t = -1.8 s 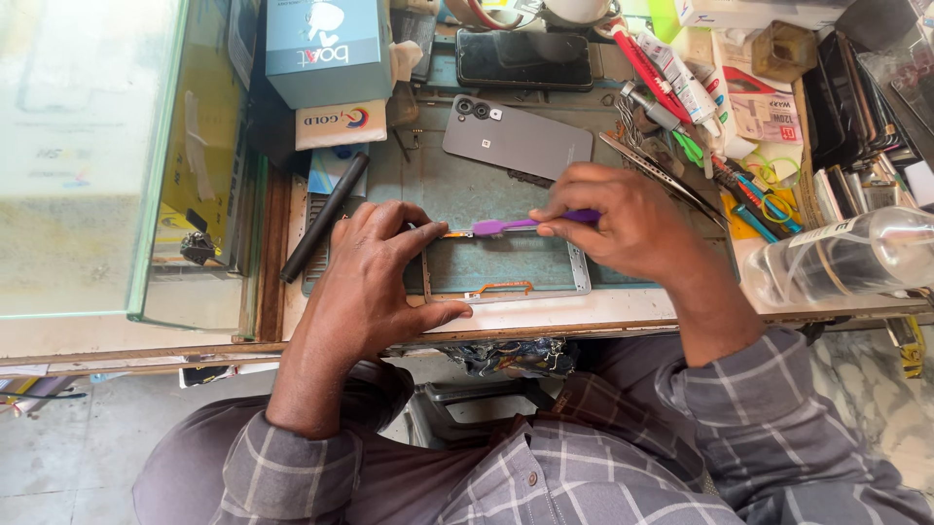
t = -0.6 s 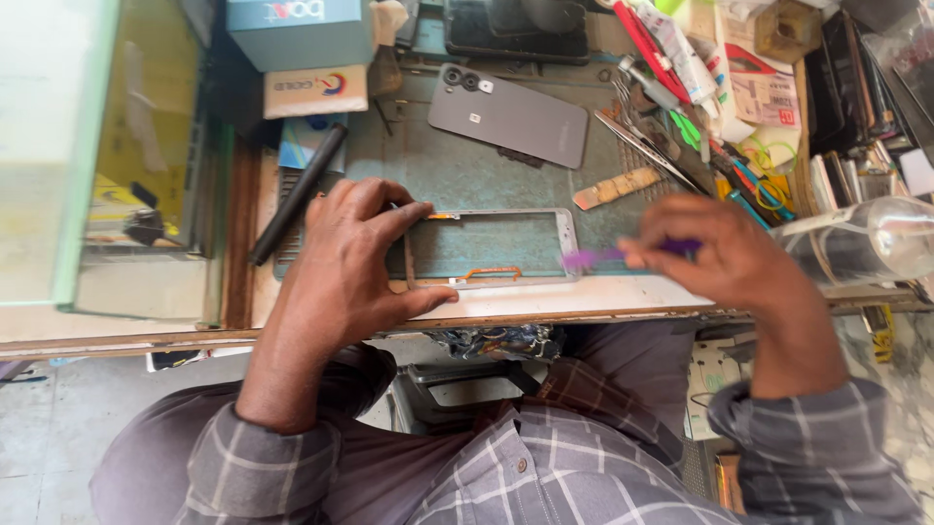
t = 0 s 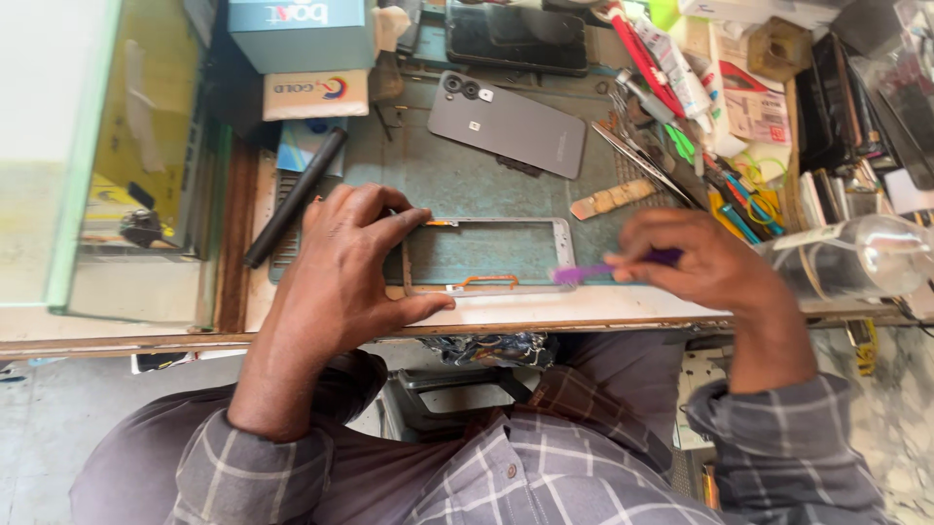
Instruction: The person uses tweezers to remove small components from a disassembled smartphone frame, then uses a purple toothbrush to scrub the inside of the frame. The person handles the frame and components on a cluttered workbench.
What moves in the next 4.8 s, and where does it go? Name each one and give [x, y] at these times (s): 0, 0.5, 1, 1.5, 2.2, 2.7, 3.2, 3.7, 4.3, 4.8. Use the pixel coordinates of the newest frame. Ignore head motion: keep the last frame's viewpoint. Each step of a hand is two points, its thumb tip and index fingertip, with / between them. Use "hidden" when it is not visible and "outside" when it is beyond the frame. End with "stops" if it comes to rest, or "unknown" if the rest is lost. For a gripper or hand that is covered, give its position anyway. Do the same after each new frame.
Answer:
purple toothbrush: [613, 267] [608, 229] [615, 244] [628, 272] [580, 289] [605, 286] [597, 288] [614, 285] [569, 297] [499, 296]
right hand: [620, 268]/[623, 258] [623, 258]/[622, 247] [624, 266]/[621, 255] [632, 286]/[636, 269] [604, 304]/[605, 287] [615, 303]/[614, 284] [611, 305]/[610, 287] [631, 302]/[629, 286] [594, 310]/[584, 287] [526, 310]/[525, 293]

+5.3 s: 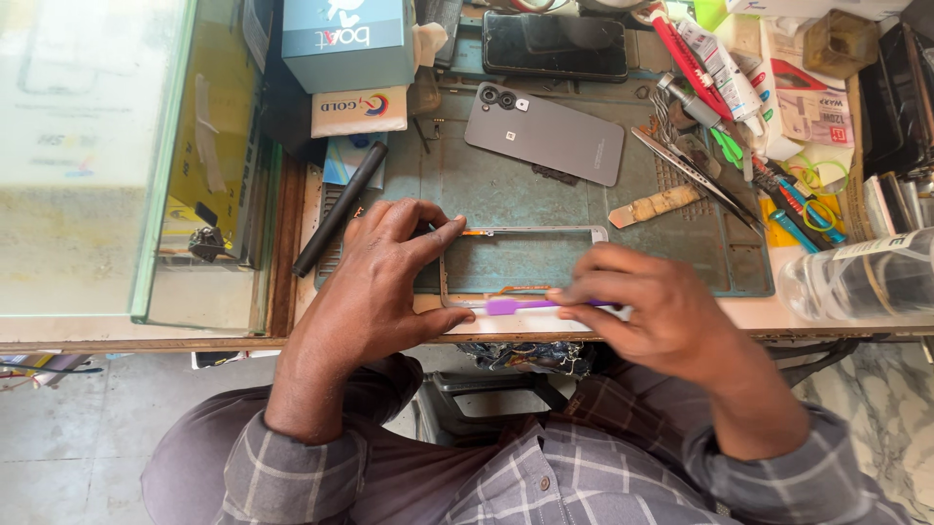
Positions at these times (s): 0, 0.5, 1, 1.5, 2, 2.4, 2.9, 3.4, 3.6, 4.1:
purple toothbrush: [549, 303] [592, 298] [506, 297] [507, 290] [497, 269] [494, 246] [491, 259] [488, 276] [493, 247] [487, 236]
silver smartphone frame: [525, 267] [528, 266] [522, 261] [517, 257] [504, 255] [505, 265] [506, 268] [504, 261] [512, 267] [513, 265]
left hand: [465, 322]/[460, 221] [455, 327]/[458, 213] [443, 314]/[453, 218] [442, 312]/[451, 215] [442, 316]/[432, 171] stops
right hand: [578, 315]/[571, 300] [612, 311]/[602, 289] [531, 311]/[524, 296] [522, 302]/[520, 287] [512, 273]/[508, 256] [508, 268]/[510, 254] [505, 262]/[500, 246] [505, 271]/[501, 254] [504, 269]/[503, 249] [499, 261]/[500, 246]

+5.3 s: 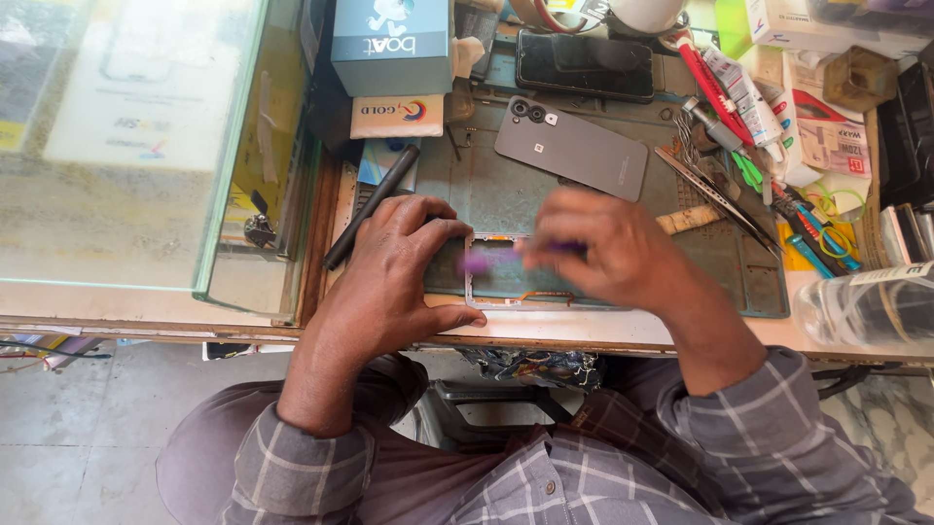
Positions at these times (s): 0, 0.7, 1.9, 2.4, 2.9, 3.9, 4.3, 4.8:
purple toothbrush: [522, 252] [521, 250] [513, 269] [509, 276] [507, 279] [528, 238] [531, 238] [536, 235]
right hand: [531, 268]/[528, 249] [530, 272]/[527, 253] [528, 274]/[527, 256] [526, 276]/[526, 257] [524, 280]/[524, 260] [538, 252]/[538, 233] [542, 250]/[547, 235] [549, 249]/[552, 233]

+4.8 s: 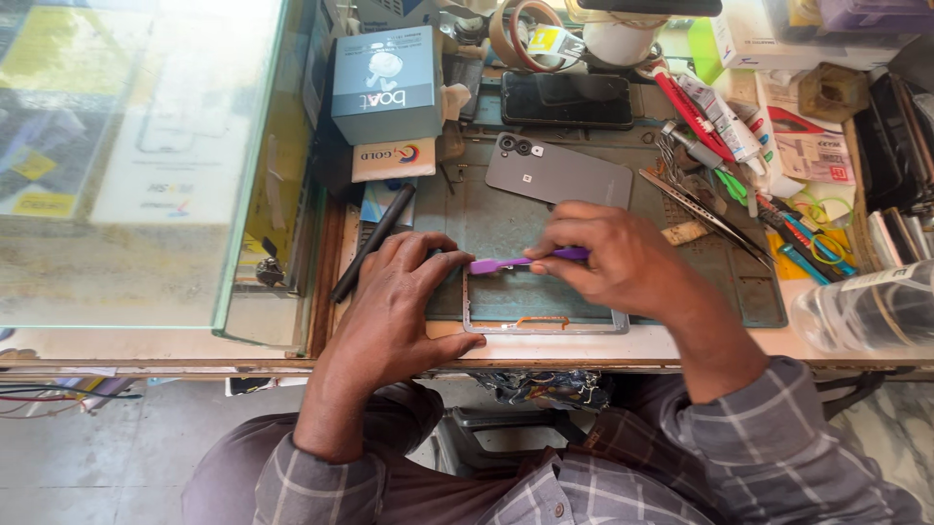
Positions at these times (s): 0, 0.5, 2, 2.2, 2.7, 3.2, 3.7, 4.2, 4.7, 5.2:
purple toothbrush: [528, 260] [540, 259] [565, 258] [532, 258] [542, 257] [566, 253] [578, 257] [598, 261] [647, 266] [679, 280]
right hand: [541, 273]/[543, 257] [550, 272]/[552, 257] [565, 271]/[570, 258] [548, 272]/[551, 255] [556, 270]/[560, 255] [576, 268]/[581, 255] [589, 270]/[598, 257] [596, 274]/[598, 261] [652, 281]/[651, 266] [682, 294]/[683, 281]

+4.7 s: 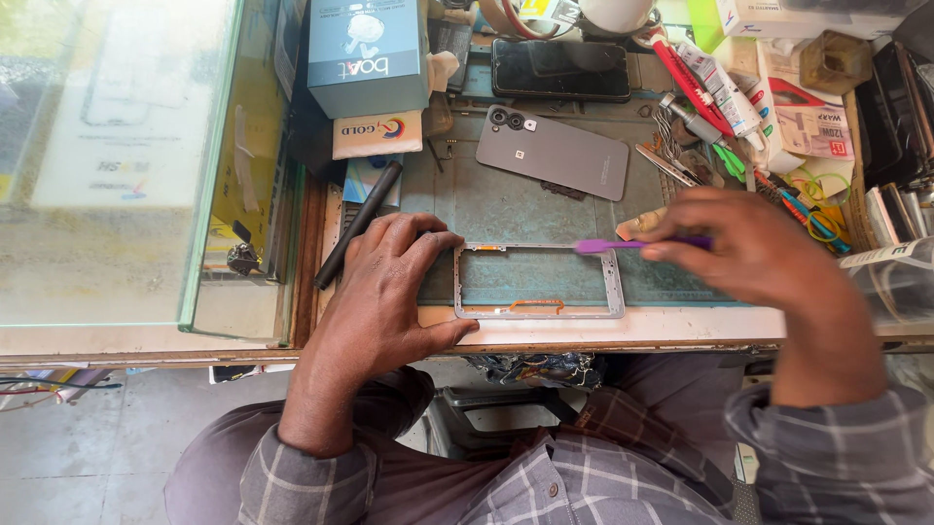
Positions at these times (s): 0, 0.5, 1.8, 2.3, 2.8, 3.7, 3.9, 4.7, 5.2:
purple toothbrush: [639, 244] [673, 257] [656, 283] [659, 265] [653, 272] [652, 267] [652, 277] [656, 263] [655, 276]
right hand: [645, 258]/[644, 243] [675, 271]/[676, 257] [669, 301]/[666, 291] [666, 294]/[663, 284] [663, 298]/[661, 284] [661, 294]/[661, 282] [663, 292]/[664, 280] stops

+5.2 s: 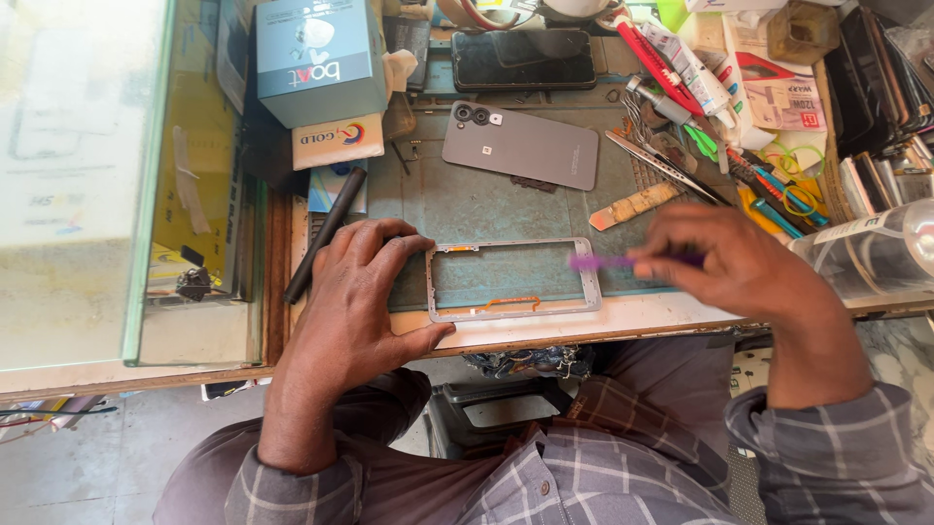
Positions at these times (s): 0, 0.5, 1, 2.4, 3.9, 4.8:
purple toothbrush: [633, 261] [643, 251] [640, 285] [641, 251] [641, 222] [611, 243]
silver smartphone frame: [512, 279] [514, 278] [512, 277] [510, 277] [480, 259] [474, 251]
left hand: [448, 330]/[426, 243] [448, 329]/[427, 243] [449, 326]/[427, 241] [446, 326]/[428, 242] [417, 231]/[417, 203] [416, 227]/[431, 208]
right hand: [638, 274]/[647, 264] [644, 261]/[649, 248] [646, 292]/[650, 281] [644, 264]/[649, 253] [639, 236]/[642, 214] [617, 255]/[613, 240]

